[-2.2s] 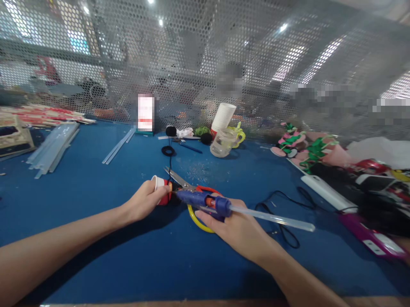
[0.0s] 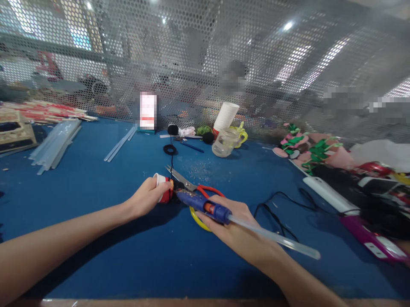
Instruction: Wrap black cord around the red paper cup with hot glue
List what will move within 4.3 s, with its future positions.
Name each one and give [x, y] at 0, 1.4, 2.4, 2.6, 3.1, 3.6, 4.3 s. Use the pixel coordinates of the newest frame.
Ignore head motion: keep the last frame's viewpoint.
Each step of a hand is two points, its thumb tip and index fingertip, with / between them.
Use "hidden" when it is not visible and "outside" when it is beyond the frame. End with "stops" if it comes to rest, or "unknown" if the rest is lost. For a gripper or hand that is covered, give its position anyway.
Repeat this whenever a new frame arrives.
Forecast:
blue hot glue gun: [206, 206] [209, 203] [206, 211] [209, 204] [208, 196] [219, 170] [214, 168]
left hand: [172, 182]/[165, 194] [171, 186]/[163, 197] [172, 182]/[165, 194] [172, 184]/[164, 196] [173, 190]/[163, 200] stops
right hand: [201, 213]/[203, 214] [203, 209]/[203, 209] [201, 215]/[205, 221] [203, 210]/[203, 212] [201, 202]/[201, 202] [213, 183]/[220, 192] [214, 167]/[221, 178]

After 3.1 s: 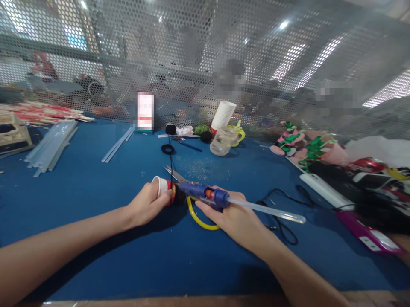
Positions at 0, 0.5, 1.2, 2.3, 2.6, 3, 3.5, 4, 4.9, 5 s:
red paper cup: [168, 192] [168, 193] [168, 193] [171, 196] [175, 202] [177, 207] [177, 208] [176, 208] [172, 197] [173, 197]
blue hot glue gun: [206, 194] [217, 169] [212, 167] [219, 170] [223, 172] stops
black cord: [172, 167] [172, 167] [172, 167] [187, 175] [187, 178] [186, 181] [183, 185] [177, 178] [173, 176] [171, 171]
left hand: [171, 190]/[162, 200] [171, 191]/[161, 200] [172, 192]/[162, 201] [172, 186]/[167, 197] [175, 193]/[168, 205] [178, 203]/[167, 217] [176, 207]/[162, 222] [174, 209]/[161, 224] [171, 198]/[168, 210] [172, 200]/[168, 210]
right hand: [199, 201]/[200, 201] [211, 181]/[218, 191] [212, 166]/[219, 177] [188, 161]/[187, 168] [188, 161]/[189, 170] [181, 168]/[187, 178] [176, 175]/[181, 184] [172, 183]/[177, 191] [184, 187]/[178, 182] [185, 208]/[178, 184]

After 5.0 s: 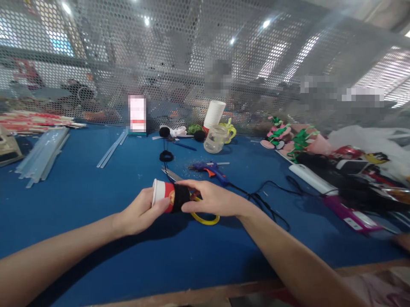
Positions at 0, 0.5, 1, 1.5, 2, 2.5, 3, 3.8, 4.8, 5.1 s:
blue hot glue gun: [211, 169] [211, 169] [209, 168] [215, 158] [209, 187] [206, 194] [206, 197] [204, 201] stops
left hand: [170, 200]/[166, 210] [172, 185]/[168, 196] [168, 190]/[156, 200] [168, 190]/[158, 201] [168, 188]/[159, 199] [168, 186]/[162, 198] [168, 185]/[162, 197] [166, 185]/[165, 195] stops
right hand: [182, 206]/[174, 184] [174, 220]/[172, 189] [217, 170]/[218, 172] [213, 172]/[213, 168] [206, 199]/[207, 203] [204, 204]/[205, 209] [202, 204]/[202, 208] [206, 208]/[205, 211] stops

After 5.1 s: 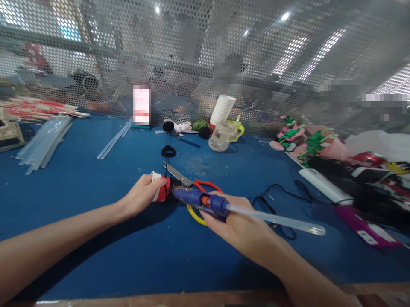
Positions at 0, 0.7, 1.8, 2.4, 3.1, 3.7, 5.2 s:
blue hot glue gun: [204, 201] [205, 198] [205, 191] [206, 193] [205, 188] [206, 195] [203, 205]
left hand: [166, 180]/[166, 190] [165, 181]/[161, 192] [167, 183]/[157, 194] [168, 184]/[156, 196] [166, 187]/[156, 197] [167, 183]/[158, 195] [166, 182]/[164, 193]
right hand: [204, 210]/[205, 215] [204, 207]/[208, 214] [203, 200]/[203, 206] [205, 202]/[204, 208] [205, 198]/[202, 201] [204, 204]/[206, 211] [207, 212]/[205, 217]

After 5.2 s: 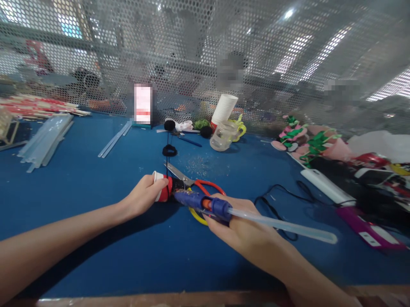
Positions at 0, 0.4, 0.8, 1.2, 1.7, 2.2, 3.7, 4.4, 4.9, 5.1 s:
red paper cup: [167, 188] [167, 189] [166, 189] [167, 189] [167, 189] [169, 189] [169, 193] [170, 194] stops
blue hot glue gun: [205, 205] [204, 206] [207, 201] [206, 203] [209, 198] [215, 179] [222, 165] stops
black cord: [167, 167] [167, 167] [167, 167] [167, 167] [167, 167] [167, 167] [166, 170] [178, 175] [176, 178] [175, 177]
left hand: [167, 181]/[165, 192] [166, 181]/[165, 192] [167, 181]/[165, 192] [167, 181]/[162, 192] [167, 181]/[164, 192] [166, 181]/[159, 191] [167, 189]/[159, 199] [168, 184]/[163, 196] [169, 191]/[162, 205] [168, 191]/[161, 206]
right hand: [209, 212]/[207, 216] [209, 212]/[207, 216] [208, 210]/[210, 218] [209, 210]/[213, 219] [207, 207]/[210, 213] [209, 193]/[213, 202] [162, 175]/[165, 178] [176, 164]/[180, 170] [173, 169]/[176, 175] [172, 171]/[176, 177]

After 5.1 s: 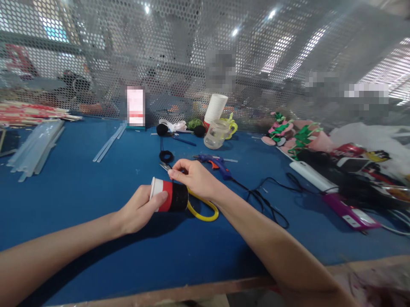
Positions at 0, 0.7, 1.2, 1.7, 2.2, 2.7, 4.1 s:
black cord: [172, 177] [170, 175] [169, 175] [169, 176] [170, 177] [170, 177] [163, 165]
left hand: [166, 191]/[160, 206] [167, 193]/[160, 208] [167, 193]/[159, 208] [165, 201]/[156, 215] [167, 210]/[163, 221] [171, 187]/[175, 200] [166, 185]/[167, 202]
right hand: [169, 171]/[172, 177] [168, 175]/[171, 180] [167, 176]/[170, 181] [166, 179]/[169, 184] [179, 194]/[169, 188] [178, 211]/[171, 186] [162, 132]/[154, 128]

